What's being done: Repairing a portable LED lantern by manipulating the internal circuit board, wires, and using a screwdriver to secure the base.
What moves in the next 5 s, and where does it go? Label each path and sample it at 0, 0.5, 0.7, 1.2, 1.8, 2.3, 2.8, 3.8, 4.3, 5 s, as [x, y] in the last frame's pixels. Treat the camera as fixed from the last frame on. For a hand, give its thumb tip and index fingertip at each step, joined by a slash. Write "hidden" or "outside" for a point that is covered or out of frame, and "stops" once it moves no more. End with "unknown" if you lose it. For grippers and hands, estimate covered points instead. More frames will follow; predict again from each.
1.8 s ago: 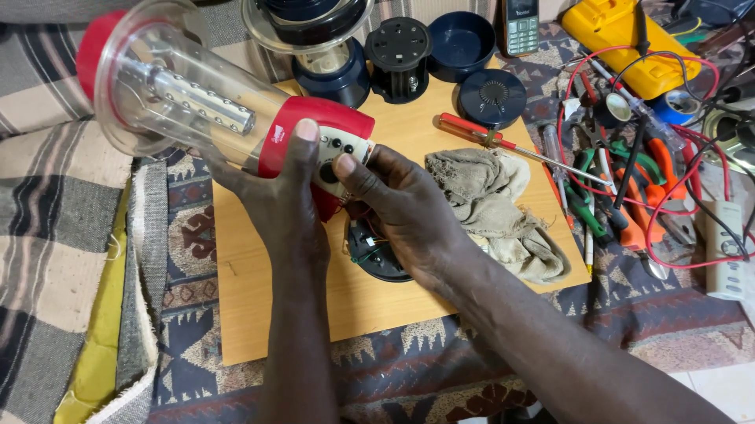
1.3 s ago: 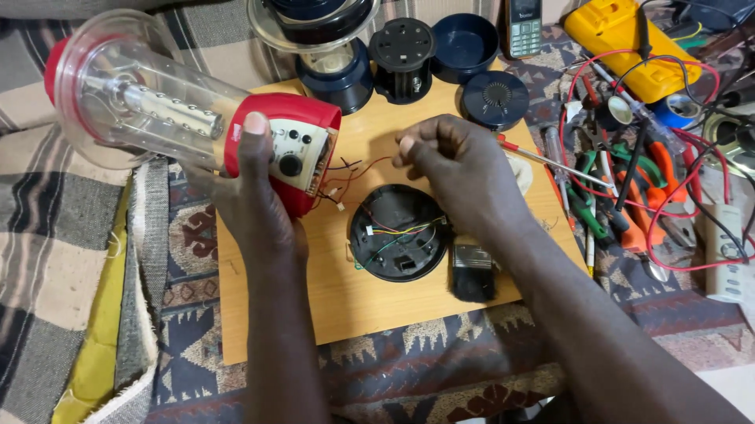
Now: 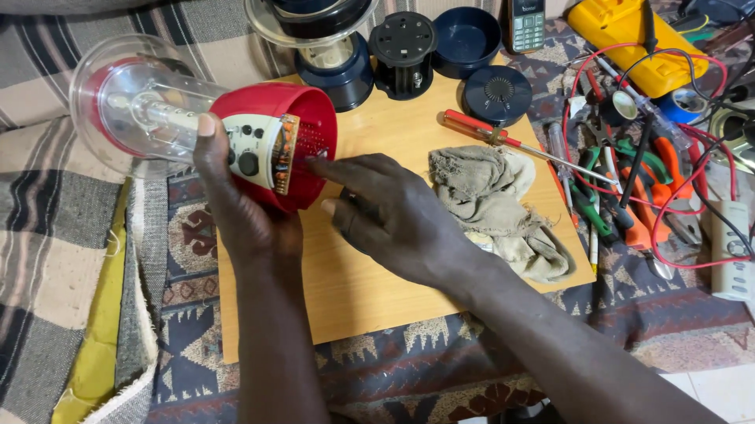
red LED lantern with clear globe: [206, 127] [240, 118] [234, 114] [213, 118] [210, 118] [201, 123] [202, 122] [207, 123] [217, 121] [231, 122]
black round lantern base plate with wires: [386, 210] [386, 210] [386, 210] [386, 210] [372, 203] [373, 199] [379, 188] [383, 185] [378, 191] [373, 178]
left hand: [206, 126]/[241, 99] [265, 124]/[248, 98] [264, 124]/[237, 110] [244, 127]/[224, 108] [238, 121]/[244, 102] [224, 126]/[229, 101] [226, 125]/[238, 102] [228, 127]/[233, 102] [229, 127]/[244, 87] [257, 125]/[226, 120]
right hand: [330, 206]/[314, 163] [349, 204]/[317, 173] [371, 165]/[344, 154] [377, 186]/[381, 157] [363, 209]/[352, 185] [365, 175]/[353, 164] [364, 184]/[362, 167] [368, 192]/[371, 173] [391, 155]/[385, 147] [379, 145]/[392, 167]

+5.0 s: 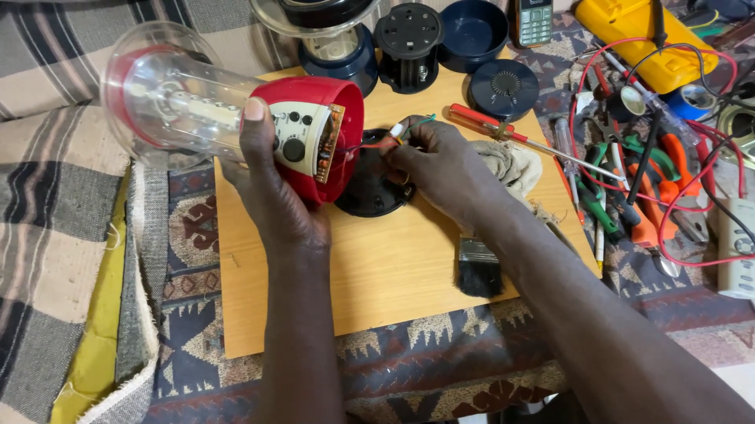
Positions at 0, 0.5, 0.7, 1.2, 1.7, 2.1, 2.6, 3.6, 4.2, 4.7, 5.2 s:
red LED lantern with clear globe: [230, 115] [216, 120] [227, 117] [233, 102] [240, 92] [232, 102] [229, 113] [226, 123] [221, 124] [206, 125] [211, 120]
black round lantern base plate with wires: [375, 174] [374, 173] [374, 172] [378, 175] [379, 175] [378, 166] [372, 157] [363, 170] [353, 162] [351, 159] [353, 151]
left hand: [257, 118]/[225, 113] [248, 115]/[256, 98] [259, 115]/[212, 123] [299, 106]/[214, 128] [322, 103]/[212, 120] [300, 108]/[213, 131] [263, 115]/[211, 147] [230, 115]/[262, 88] [220, 113]/[258, 83] [228, 119]/[191, 146] [248, 114]/[200, 164]
right hand: [380, 141]/[394, 163] [384, 143]/[377, 125] [385, 156]/[386, 155] [374, 152]/[382, 153] [400, 145]/[399, 148] [413, 139]/[427, 128] [381, 142]/[373, 133] [345, 227]/[359, 86] [331, 224]/[355, 98] [333, 224]/[356, 93] [330, 220]/[363, 84]

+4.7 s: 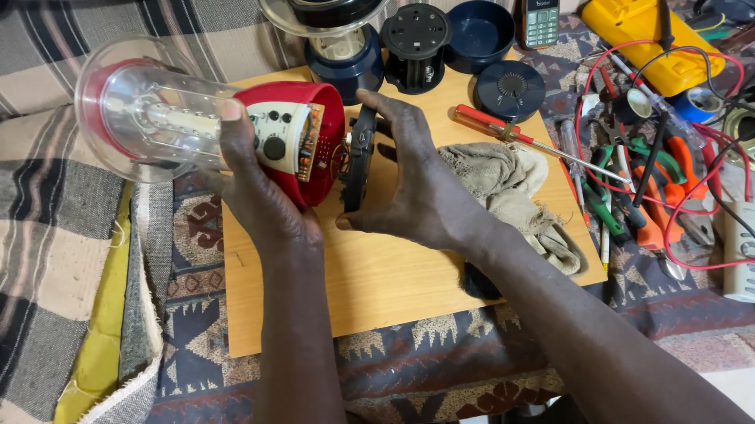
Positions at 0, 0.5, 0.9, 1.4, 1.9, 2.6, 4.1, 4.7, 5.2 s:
red LED lantern with clear globe: [212, 125] [218, 120] [218, 127] [213, 124] [240, 114] [242, 128] [222, 138] [240, 130] [209, 141]
black round lantern base plate with wires: [357, 159] [359, 151] [357, 147] [358, 146] [393, 139] [395, 158] [368, 143] [363, 151] [361, 145]
left hand: [236, 118]/[196, 145] [256, 114]/[205, 164] [254, 114]/[202, 153] [264, 116]/[206, 166] [292, 113]/[242, 148] [274, 114]/[254, 102] [251, 108]/[237, 144] [269, 108]/[283, 100] [234, 117]/[249, 105]
right hand: [338, 225]/[363, 93] [335, 221]/[370, 85] [332, 216]/[374, 77] [337, 217]/[371, 78] [351, 187]/[381, 77] [375, 141]/[362, 115] [326, 224]/[383, 69] [358, 158]/[362, 95] [383, 148]/[362, 111]

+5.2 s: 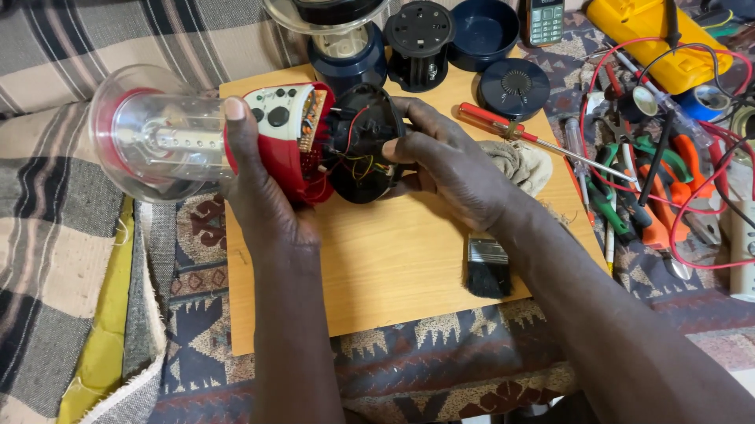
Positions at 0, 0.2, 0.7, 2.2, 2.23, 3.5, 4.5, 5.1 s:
black round lantern base plate with wires: [365, 144] [370, 147] [362, 143] [380, 183] [380, 183] [383, 191] stops
left hand: [238, 115]/[252, 103] [230, 115]/[247, 112] [219, 116]/[241, 106] [246, 114]/[245, 111] [245, 114]/[245, 110] [241, 120]/[235, 151] [247, 118]/[239, 155] [244, 116]/[242, 134]
right hand: [387, 147]/[366, 110] [405, 132]/[380, 132] [374, 143]/[381, 126] [382, 137]/[372, 126] [383, 136]/[372, 126] [387, 147]/[389, 124] [391, 151]/[396, 149] [384, 158]/[400, 161]

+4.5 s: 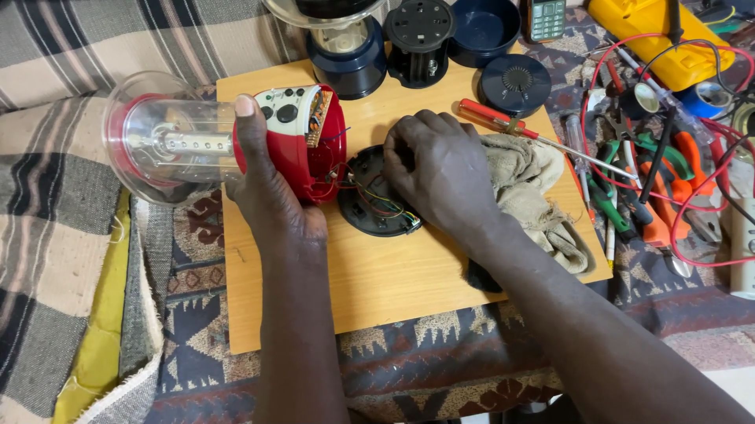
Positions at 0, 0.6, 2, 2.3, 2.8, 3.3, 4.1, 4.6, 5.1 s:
black round lantern base plate with wires: [383, 191] [381, 193] [384, 179] [388, 178] [400, 146] [384, 191] [384, 210] stops
left hand: [248, 114]/[239, 152] [245, 112]/[241, 131] [250, 83]/[240, 133] [251, 103]/[228, 153] [257, 136]/[146, 164] [267, 130]/[261, 109] [265, 131]/[260, 109] [265, 147]/[280, 111] [272, 130]/[273, 107]
right hand: [392, 148]/[397, 147] [385, 156]/[401, 158] [403, 142]/[411, 129] [394, 150]/[407, 124] [404, 118]/[416, 94] [422, 164]/[431, 169] [415, 169]/[358, 154] [403, 138]/[394, 131] [403, 159]/[421, 144]

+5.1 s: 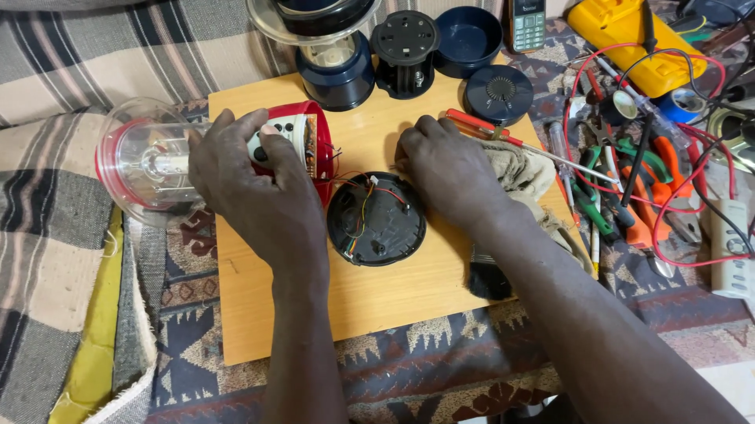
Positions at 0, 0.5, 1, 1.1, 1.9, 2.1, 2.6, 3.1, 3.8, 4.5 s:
black round lantern base plate with wires: [376, 218] [376, 218] [376, 218] [380, 214] [380, 216] [381, 215] [383, 207] [400, 165] [390, 179] [383, 194]
left hand: [264, 141]/[265, 119] [275, 128]/[270, 110] [382, 199]/[375, 199] [384, 205]/[371, 187] [349, 183]/[351, 174] [351, 177]/[350, 167] [375, 197]/[354, 192] [364, 148]/[381, 145] [356, 157]/[360, 158] [348, 167]/[353, 164]
right hand: [395, 166]/[412, 151] [405, 150]/[395, 151] [417, 168]/[417, 167] [419, 168]/[417, 167] [403, 195]/[407, 185] [404, 194]/[408, 185] [394, 187]/[404, 185] [396, 153]/[424, 146] [422, 161]/[415, 157] [419, 157]/[415, 143]

